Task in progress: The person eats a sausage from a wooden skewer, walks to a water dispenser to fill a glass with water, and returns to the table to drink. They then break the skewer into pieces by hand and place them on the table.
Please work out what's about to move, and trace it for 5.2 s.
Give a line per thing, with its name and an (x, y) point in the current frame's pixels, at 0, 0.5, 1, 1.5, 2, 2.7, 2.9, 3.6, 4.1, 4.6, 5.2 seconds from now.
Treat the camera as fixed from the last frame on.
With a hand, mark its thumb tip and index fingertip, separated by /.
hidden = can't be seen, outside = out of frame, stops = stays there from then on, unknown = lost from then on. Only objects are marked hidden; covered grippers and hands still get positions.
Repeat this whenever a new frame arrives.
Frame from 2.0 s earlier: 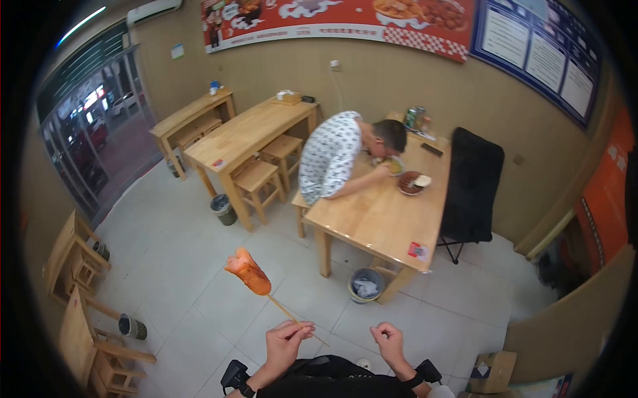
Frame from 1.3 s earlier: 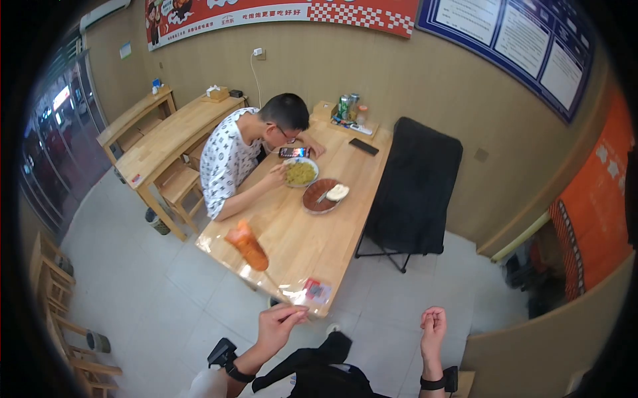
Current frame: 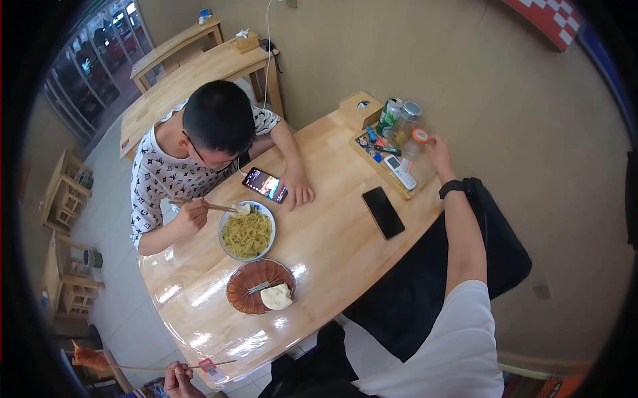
sausage on a wooden skewer: (95, 360) (96, 360) (79, 357) (92, 366) (131, 385) (124, 384) (120, 388) (106, 375) hidden hidden outside
clear glass bottle with orange label: (414, 145) (411, 143) (330, 257) outside outside outside outside outside outside hidden hidden
orange bottle cap: (420, 135) (417, 134) (333, 266) hidden outside outside outside outside outside hidden hidden
left hand: (178, 367)/(177, 360) (188, 362)/(191, 358) (157, 371)/(158, 365) outside outside outside outside outside outside outside outside
right hand: (427, 145)/(430, 138) (414, 140)/(419, 125) (336, 261)/(332, 223) unknown

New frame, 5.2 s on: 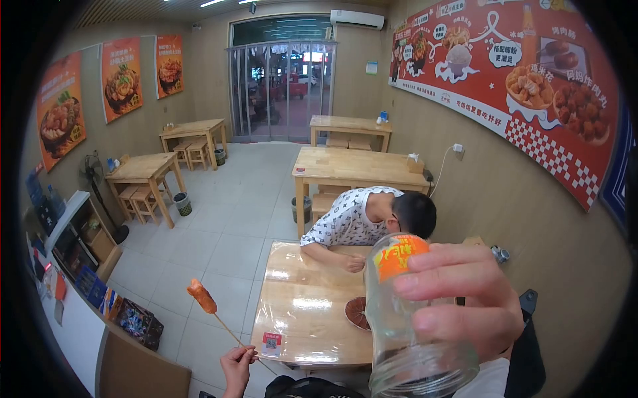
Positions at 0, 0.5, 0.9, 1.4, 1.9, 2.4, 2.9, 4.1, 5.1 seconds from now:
sausage on a wooden skewer: (204, 298) (210, 299) (211, 297) (212, 295) (213, 293) (218, 291) (225, 292) (255, 305) outside
clear glass bottle with orange label: (414, 313) (419, 311) (428, 305) (436, 304) (431, 301) (437, 290) (448, 289) (348, 340) (357, 344)
left hand: (250, 351)/(254, 350) (254, 352)/(256, 349) (255, 351)/(257, 347) (255, 350)/(257, 346) (253, 348)/(256, 344) (254, 346)/(257, 342) (259, 347)/(260, 343) (227, 330)/(227, 322) (249, 338)/(254, 330)
right hand: (389, 348)/(423, 320) (391, 373)/(417, 365) (395, 368)/(419, 364) (406, 380)/(457, 390) (389, 378)/(413, 382) (396, 378)/(441, 395) (401, 377)/(431, 387) (348, 353)/(353, 324) (355, 355)/(363, 329)

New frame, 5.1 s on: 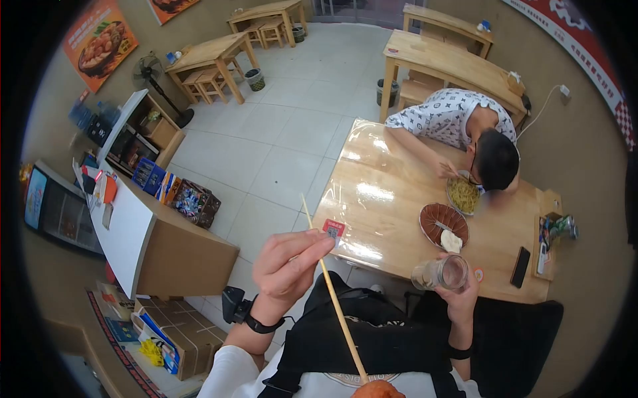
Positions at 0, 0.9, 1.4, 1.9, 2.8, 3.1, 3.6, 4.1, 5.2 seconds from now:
sausage on a wooden skewer: (375, 389) (395, 388) (409, 369) (423, 354) (455, 308) (463, 295) (470, 281) (481, 268) (503, 252)
clear glass bottle with orange label: (440, 274) (447, 280) (450, 274) (449, 273) (449, 255) (450, 249) (449, 241) (398, 237) (399, 229)
left hand: (317, 247)/(330, 240) (364, 248)/(379, 243) (369, 233)/(385, 226) (369, 230)/(385, 221) (383, 224)/(399, 215) (395, 227)/(411, 217) (408, 225)/(425, 216) (422, 226)/(434, 213) (433, 234)/(448, 224)
right hand: (433, 289)/(450, 256) (439, 294)/(457, 264) (441, 288)/(458, 258) (441, 285)/(457, 256) (443, 268)/(454, 241) (444, 261)/(454, 235) (443, 253)/(451, 227) (394, 244)/(399, 226) (547, 230)/(567, 207)

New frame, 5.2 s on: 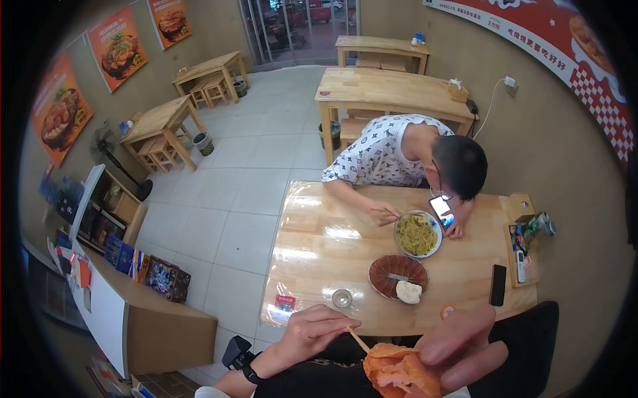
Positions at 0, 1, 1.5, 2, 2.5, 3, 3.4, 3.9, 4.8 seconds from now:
sausage on a wooden skewer: (397, 372) (411, 253) (401, 244) (401, 229) (316, 193) (261, 228) (247, 245) (257, 241) (267, 247)
small sausage piece: hidden (438, 246) (434, 244) (445, 245) (447, 278) (415, 306) (411, 334) (408, 358) (383, 371)
left hand: (346, 330)/(357, 321) (360, 312)/(370, 305) (355, 314)/(367, 306) (357, 315)/(368, 308) (321, 301)/(329, 297) (309, 314)/(314, 309) (303, 324)/(309, 318) (291, 326)/(297, 320) (286, 328)/(292, 322)
right hand: outside/(449, 378) (428, 271)/(453, 245) (424, 266)/(441, 247) (446, 264)/(456, 244) (449, 296)/(451, 274) (415, 314)/(417, 304) (410, 337)/(414, 328) (400, 359)/(417, 346) (374, 373)/(403, 361)

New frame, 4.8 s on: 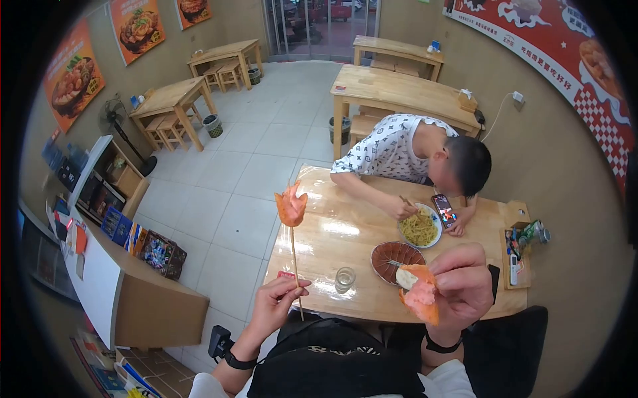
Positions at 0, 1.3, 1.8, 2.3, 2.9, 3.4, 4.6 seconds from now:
sausage on a wooden skewer: (291, 208) (247, 193) (258, 198) (260, 207) (288, 192) (292, 185) (149, 281)
clear glass bottle with orange label: (345, 280) (345, 280) (345, 280) (345, 280) (345, 280) (345, 280) (332, 279)
left hand: (300, 290)/(307, 284) (281, 282)/(286, 277) (295, 287)/(300, 282) (294, 291)/(299, 286) (301, 281)/(306, 276) (300, 279)/(308, 273) (177, 340)/(180, 334)
right hand: (411, 296)/(437, 279) (432, 309)/(426, 307) (381, 295)/(384, 290) (378, 286)/(381, 286) (435, 363)/(412, 374) (375, 316)/(366, 317) (322, 284)/(330, 271)

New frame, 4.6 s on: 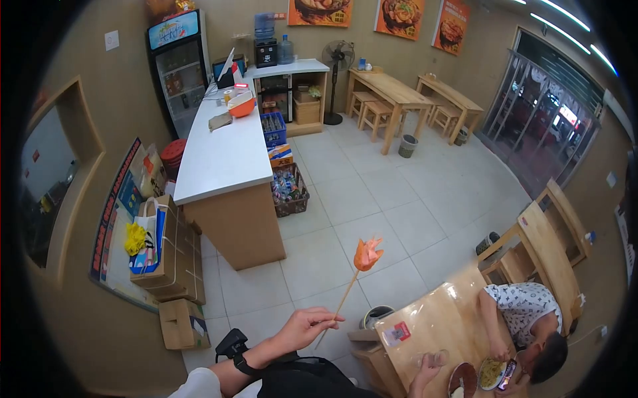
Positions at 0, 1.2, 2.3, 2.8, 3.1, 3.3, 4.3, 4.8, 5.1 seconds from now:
sausage on a wooden skewer: (367, 256) (363, 106) (310, 62) (278, 58) (265, 60) (258, 56) (250, 55) (255, 54) (256, 55)
clear glass bottle with orange label: (433, 359) (393, 130) (347, 64) (300, 52) (282, 51) (274, 52) (276, 51) (267, 53) (263, 55)
left hand: (335, 323)/(343, 320) (366, 131)/(369, 133) (326, 71)/(326, 72) (291, 64)/(291, 63) (278, 63)/(278, 62) (271, 58)/(271, 58) stops
right hand: (425, 357)/(437, 353) (384, 151)/(393, 149) (347, 70)/(348, 69) (300, 55)/(299, 53) (281, 52)/(280, 51) (272, 54)/(273, 53) (274, 53)/(276, 52) (265, 56)/(267, 54) (260, 58)/(263, 56)

